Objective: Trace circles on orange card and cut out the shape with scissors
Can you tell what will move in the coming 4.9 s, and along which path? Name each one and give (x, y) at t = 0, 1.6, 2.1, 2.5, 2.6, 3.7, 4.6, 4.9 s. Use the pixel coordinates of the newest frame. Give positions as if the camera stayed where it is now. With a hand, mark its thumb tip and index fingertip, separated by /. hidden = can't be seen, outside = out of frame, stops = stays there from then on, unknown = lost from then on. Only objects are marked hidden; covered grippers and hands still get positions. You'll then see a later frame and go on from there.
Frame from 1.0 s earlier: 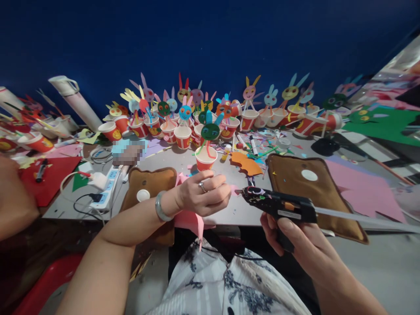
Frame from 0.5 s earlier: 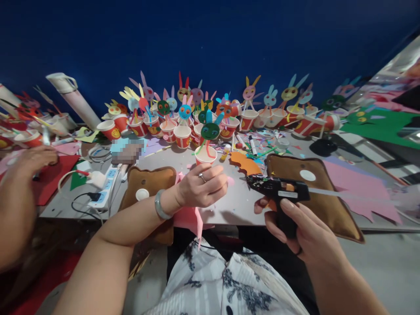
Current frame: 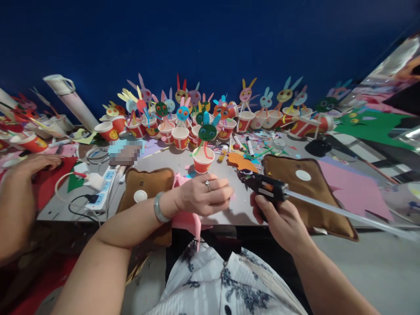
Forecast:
black hot glue gun: (266, 187) (254, 180) (272, 192) (270, 194) (269, 194) (268, 197) (267, 195) (255, 194)
small pink paper cutout: (233, 195) (239, 213) (229, 184) (229, 185) (229, 186) (229, 185) (229, 186) hidden
left hand: (231, 199)/(225, 200) (233, 213)/(231, 210) (222, 185)/(224, 187) (222, 186)/(223, 189) (222, 186)/(223, 189) (223, 186)/(222, 189) (224, 187)/(223, 189) (225, 197)/(220, 198)
right hand: (252, 194)/(251, 203) (246, 189)/(241, 194) (275, 199)/(256, 208) (271, 200)/(258, 215) (271, 200)/(259, 216) (264, 205)/(261, 222) (265, 203)/(257, 216) (252, 201)/(257, 218)

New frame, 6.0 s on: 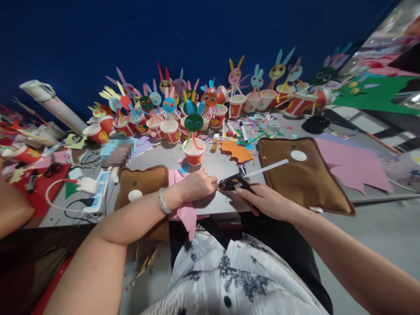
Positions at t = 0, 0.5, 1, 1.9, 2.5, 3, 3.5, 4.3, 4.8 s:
right hand: (233, 189)/(249, 208) (233, 188)/(250, 207) (235, 189)/(255, 214) (232, 190)/(251, 212) (234, 188)/(251, 208) (234, 190)/(252, 213) (236, 189)/(250, 211) (240, 188)/(248, 207) (237, 187)/(252, 211)

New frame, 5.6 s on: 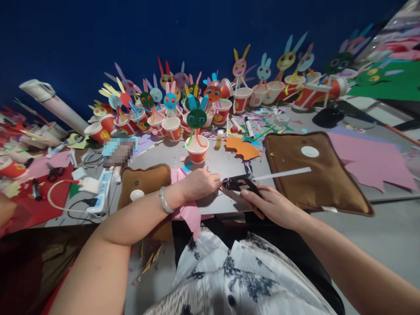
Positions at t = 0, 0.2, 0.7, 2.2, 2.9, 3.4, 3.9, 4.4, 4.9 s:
black hot glue gun: (240, 183) (244, 181) (233, 173) (230, 179) stops
small pink paper cutout: (221, 188) (221, 188) (211, 157) (217, 144) (212, 144) (211, 146) (210, 150) stops
left hand: (215, 183)/(211, 186) (217, 184)/(210, 187) (208, 158)/(209, 159) (201, 140)/(195, 132) (205, 147)/(202, 145) (205, 147)/(196, 148) (206, 148)/(199, 148) (208, 149)/(205, 152) (211, 154)/(204, 153)
right hand: (238, 190)/(258, 213) (243, 188)/(261, 208) (241, 181)/(240, 171) (216, 142)/(223, 148) (210, 142)/(218, 146) (210, 145)/(217, 148) (211, 151)/(216, 151) (212, 151)/(217, 152) (212, 154)/(218, 155)

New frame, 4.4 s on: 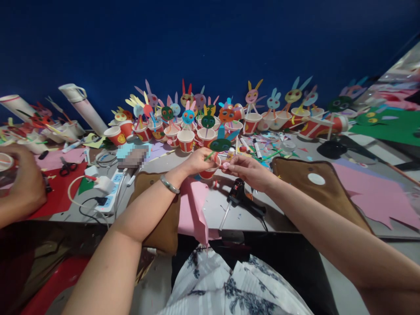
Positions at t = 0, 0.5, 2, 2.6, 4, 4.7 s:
right hand: (227, 166)/(230, 168) (226, 169)/(231, 170) (218, 166)/(226, 167) (223, 167)/(223, 167) (220, 166)/(225, 168) (223, 163)/(224, 167)

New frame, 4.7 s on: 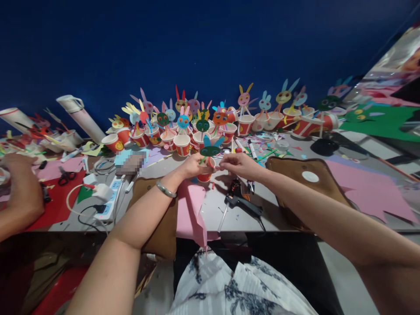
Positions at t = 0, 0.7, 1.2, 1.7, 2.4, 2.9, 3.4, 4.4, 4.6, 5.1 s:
left hand: (218, 171)/(212, 168) (218, 171)/(213, 168) (218, 171)/(211, 169) (219, 172)/(212, 169) (218, 167)/(209, 166) (214, 165)/(205, 148) (187, 173)/(187, 170) (190, 174)/(188, 174) (188, 173)/(186, 172) (216, 212)/(211, 206)
right hand: (218, 166)/(220, 169) (216, 168)/(217, 171) (217, 169)/(219, 171) (214, 168)/(219, 171) (230, 174)/(227, 174) (256, 206)/(251, 204) (262, 210)/(259, 207) (246, 207)/(245, 199) stops

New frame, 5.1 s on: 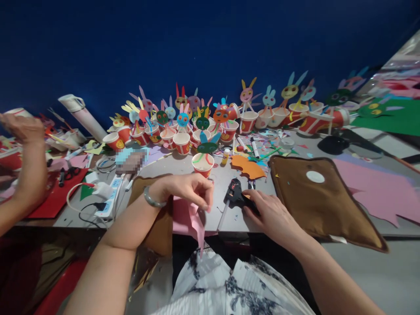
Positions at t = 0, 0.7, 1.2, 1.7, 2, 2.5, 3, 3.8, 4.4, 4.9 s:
black hot glue gun: (236, 195) (267, 180) (253, 179) (270, 190) (267, 209) (249, 211) (248, 210) (247, 211) (246, 209) (249, 201)
small pink paper cutout: hidden (230, 199) (231, 199) (227, 190) (221, 180) (222, 183) (222, 185) (221, 184) (220, 182) (205, 166)
left hand: (211, 213)/(207, 206) (238, 205)/(225, 198) (236, 203)/(226, 198) (231, 190)/(221, 193) (222, 182)/(216, 184) (220, 184)/(216, 188) (220, 186)/(217, 189) (219, 185)/(214, 188) (218, 184)/(214, 186) (203, 166)/(199, 169)
right hand: (247, 204)/(242, 197) (250, 190)/(254, 192) (233, 196)/(242, 191) (249, 197)/(248, 202) (252, 217)/(252, 223) (239, 220)/(239, 218) (238, 219)/(237, 220) (238, 218)/(237, 217) (237, 216)/(237, 212) (242, 209)/(243, 200)

